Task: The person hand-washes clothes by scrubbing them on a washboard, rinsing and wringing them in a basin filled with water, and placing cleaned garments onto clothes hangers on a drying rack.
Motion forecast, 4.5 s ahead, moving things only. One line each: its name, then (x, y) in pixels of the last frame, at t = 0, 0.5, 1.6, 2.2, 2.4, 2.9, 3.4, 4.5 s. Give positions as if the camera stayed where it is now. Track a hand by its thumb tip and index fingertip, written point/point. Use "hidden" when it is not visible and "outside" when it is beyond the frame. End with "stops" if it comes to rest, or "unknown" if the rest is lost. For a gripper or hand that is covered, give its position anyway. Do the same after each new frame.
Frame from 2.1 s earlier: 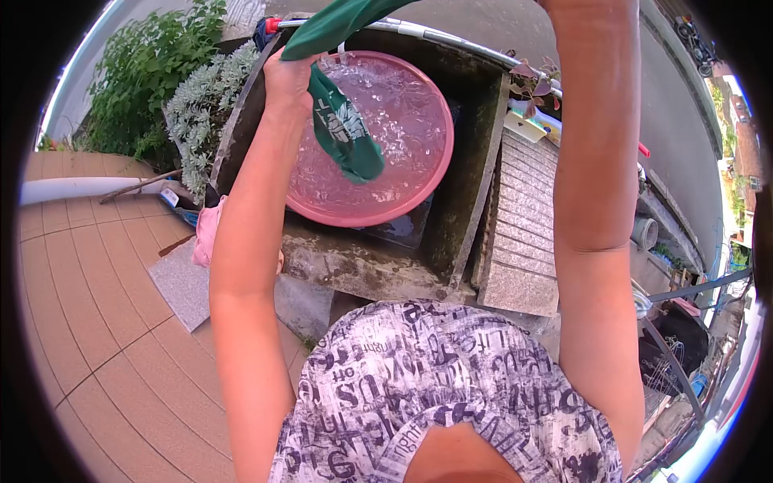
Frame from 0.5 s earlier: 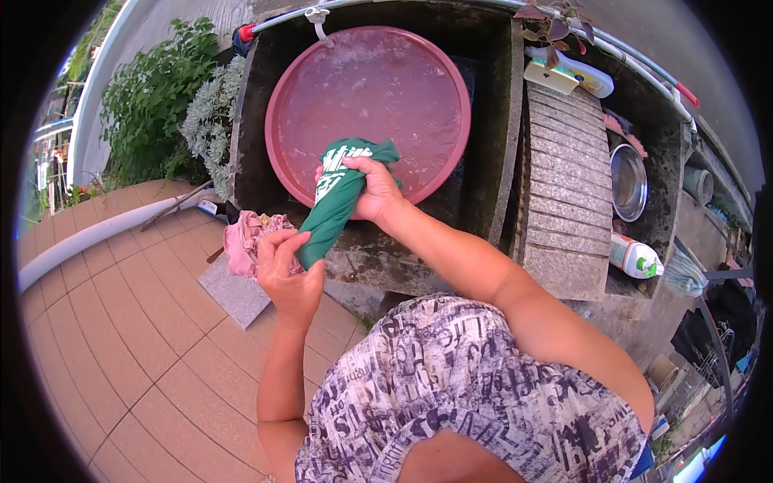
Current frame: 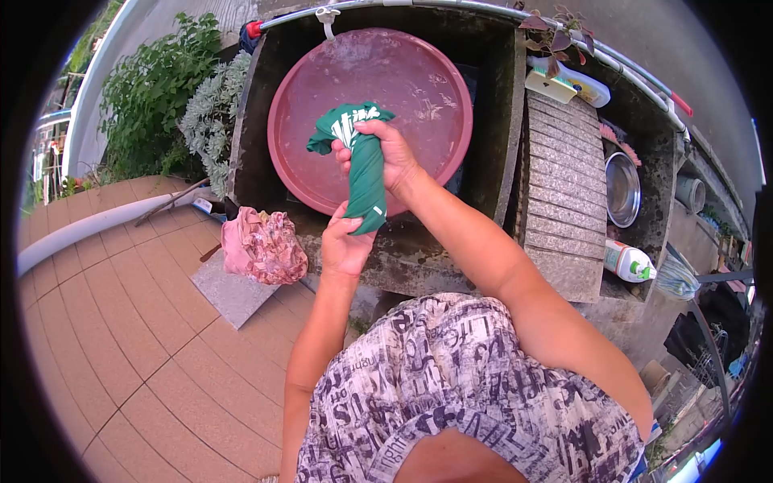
green polo shirt with white print: (362, 163) (365, 153) (358, 118) (371, 165) (372, 174) (353, 173) (377, 163) (372, 159)
left hand: (352, 222)/(366, 195) (402, 219)/(402, 212) (324, 134)/(350, 129) (334, 108)/(335, 108) (343, 119)/(340, 117) (293, 111)/(347, 107) (273, 133)/(318, 98) (342, 108)/(335, 115)
right hand: (360, 123)/(337, 131) (356, 122)/(350, 135) (352, 107)/(344, 108) (347, 164)/(366, 149) (343, 178)/(353, 156) (349, 121)/(301, 148) (398, 139)/(355, 154) (368, 132)/(374, 132)

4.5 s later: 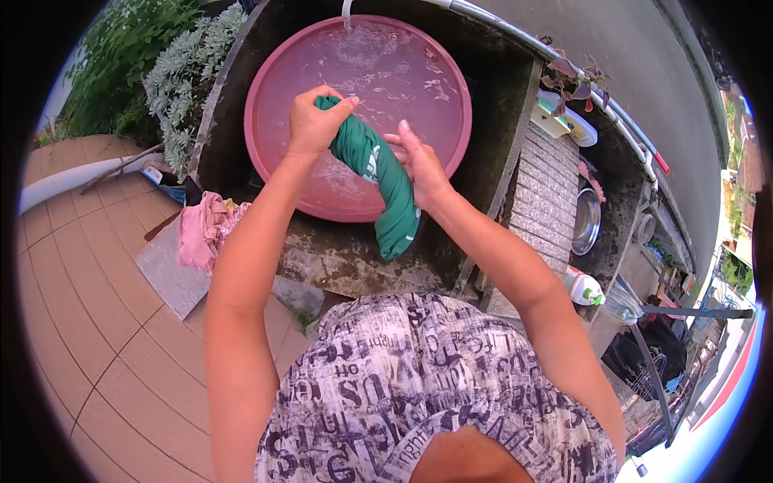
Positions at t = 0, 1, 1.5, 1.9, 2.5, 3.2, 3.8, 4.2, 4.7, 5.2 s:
green polo shirt with white print: (377, 167) (296, 249) (353, 204) (366, 216) (609, 336) (577, 425) (597, 420) (594, 428) (592, 421) (614, 423)
left hand: (355, 101)/(344, 108) (288, 64)/(303, 116) (406, 143)/(375, 163) (392, 134)/(385, 158) (553, 271)/(559, 278) (600, 418)/(595, 418) (611, 404)/(608, 402) (608, 424)/(603, 428) (609, 433)/(606, 431) (619, 420)/(623, 422)
right hand: (382, 138)/(381, 136) (330, 277)/(342, 222) (321, 262)/(319, 246) (363, 258)/(361, 244) (628, 393)/(642, 364) (589, 434)/(588, 427) (599, 445)/(604, 443) (590, 442)/(592, 441) (583, 427)/(583, 430) (608, 433)/(609, 432)

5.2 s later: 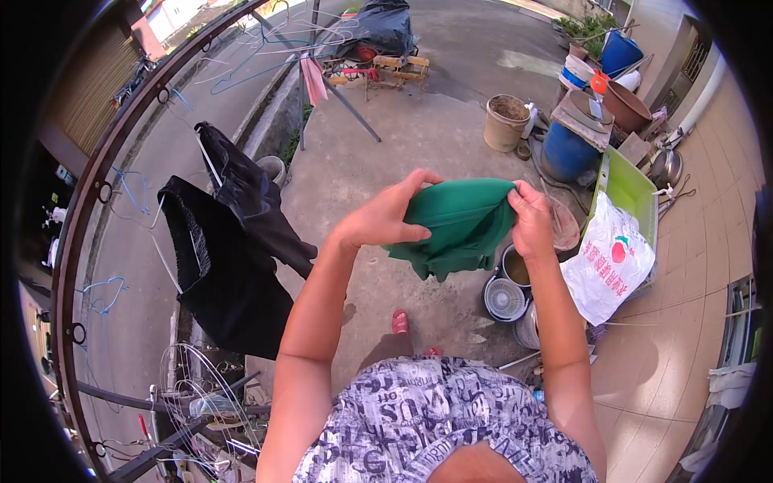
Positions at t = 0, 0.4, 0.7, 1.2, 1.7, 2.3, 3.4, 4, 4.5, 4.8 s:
green polo shirt with white print: (457, 223) (433, 123) (429, 83) (407, 49) (390, 29) (388, 26) (419, 21) (420, 25) (429, 23) (431, 26)
white clothes hanger: (308, 29) (308, 29) (308, 29) (308, 29) (308, 29) (308, 29) (294, 4) (286, 14) (300, 24) (306, 26)
left hand: (429, 236)/(440, 185) (403, 110)/(396, 101) (403, 81)/(397, 81) (397, 51)/(396, 58) (384, 27)/(384, 32) (386, 24)/(385, 28) (411, 17)/(414, 22) (419, 21)/(420, 26) stops
right hand: (508, 189)/(502, 191) (463, 79)/(463, 85) (453, 52)/(455, 57) (418, 38)/(420, 40) (388, 24)/(388, 25) outside outside outside outside outside

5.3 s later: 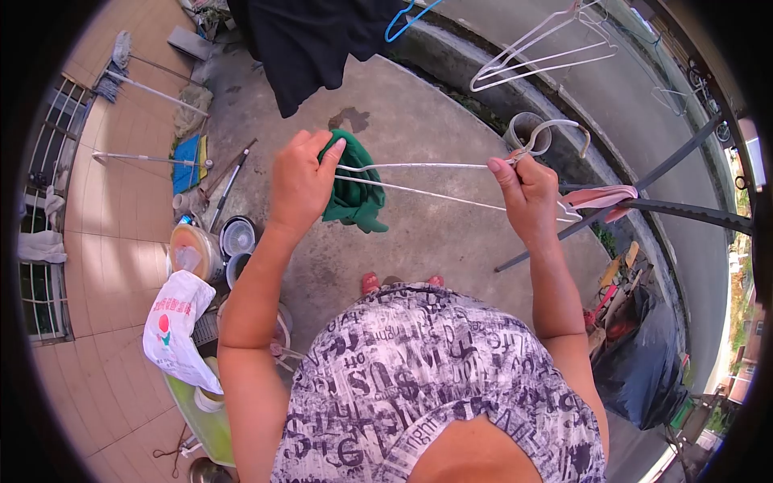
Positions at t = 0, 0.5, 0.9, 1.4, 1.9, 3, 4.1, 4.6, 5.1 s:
green polo shirt with white print: (350, 187) (386, 213) (360, 212) (326, 197) (372, 192) (404, 197) (481, 162) (509, 143) (507, 180)
white clothes hanger: (477, 179) (458, 180) (392, 145) (390, 114) (355, 122) (344, 135) (610, 133) (590, 64) (582, 116)
left hand: (341, 144)/(333, 143) (413, 185)/(393, 162) (360, 173)/(340, 167) (350, 159)/(329, 153) (310, 156)/(300, 146) (331, 166)/(323, 155) (443, 136)/(416, 34) (498, 60)/(468, 60) (537, 138)/(516, 135)
right hand: (485, 163)/(507, 179) (449, 172)/(454, 181) (605, 201)/(598, 200) (443, 187)/(437, 185) (536, 171)/(533, 173) (452, 189)/(476, 177) (656, 162)/(665, 154) (665, 141)/(672, 137) (611, 126)/(632, 119)

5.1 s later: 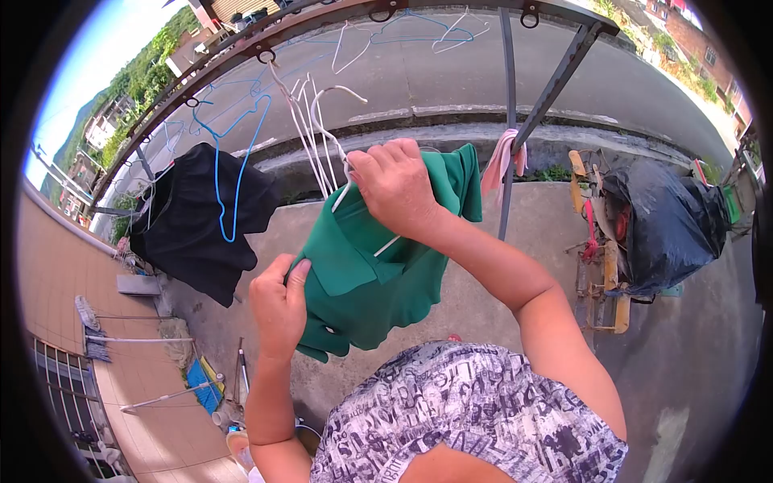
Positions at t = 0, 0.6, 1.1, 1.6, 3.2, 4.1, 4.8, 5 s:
green polo shirt with white print: (374, 260) (455, 188) (506, 181) (523, 194) stops
white clothes hanger: (350, 184) (451, 73) (530, 83) (547, 92) hidden hidden hidden hidden
left hand: (305, 261)/(299, 268) (407, 284)/(397, 232) (314, 345)/(312, 330) (324, 416)/(319, 416) (197, 402)/(201, 406) (65, 331)/(63, 322) (69, 277)/(69, 269) (69, 273)/(69, 266)
right hand: (354, 181)/(356, 158) (435, 63)/(445, 66) (511, 67)/(510, 73) (598, 117)/(594, 108) (170, 331)/(170, 327) (152, 312)/(155, 310) (122, 270)/(124, 267) (119, 269)/(121, 267)

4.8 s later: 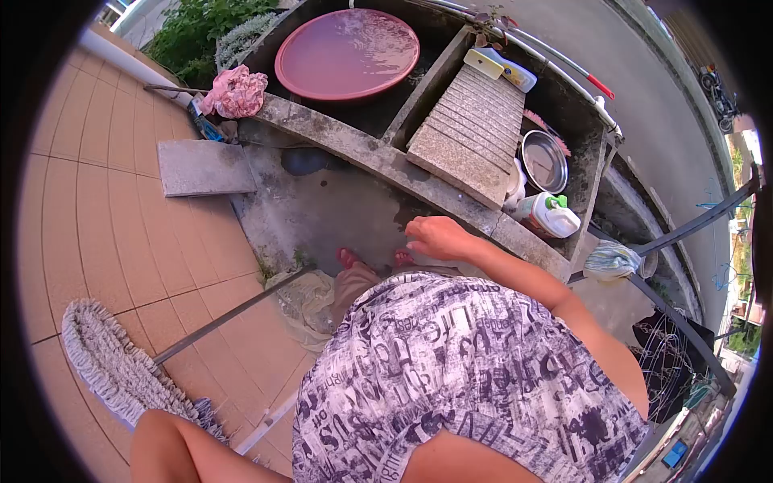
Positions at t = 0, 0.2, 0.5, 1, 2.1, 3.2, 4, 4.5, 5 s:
pink floral garment: (245, 93) (245, 93) (245, 93) (245, 93) (242, 98) (269, 67) (335, 85) (376, 51) (469, 102)
right hand: (409, 248)/(411, 237) (376, 230)/(376, 218) (282, 153)/(286, 145) (234, 117)/(240, 115) (253, 112)/(252, 107) (319, 31)/(317, 31) (364, 93)/(363, 87) (395, 47)/(391, 39) (476, 112)/(482, 104)

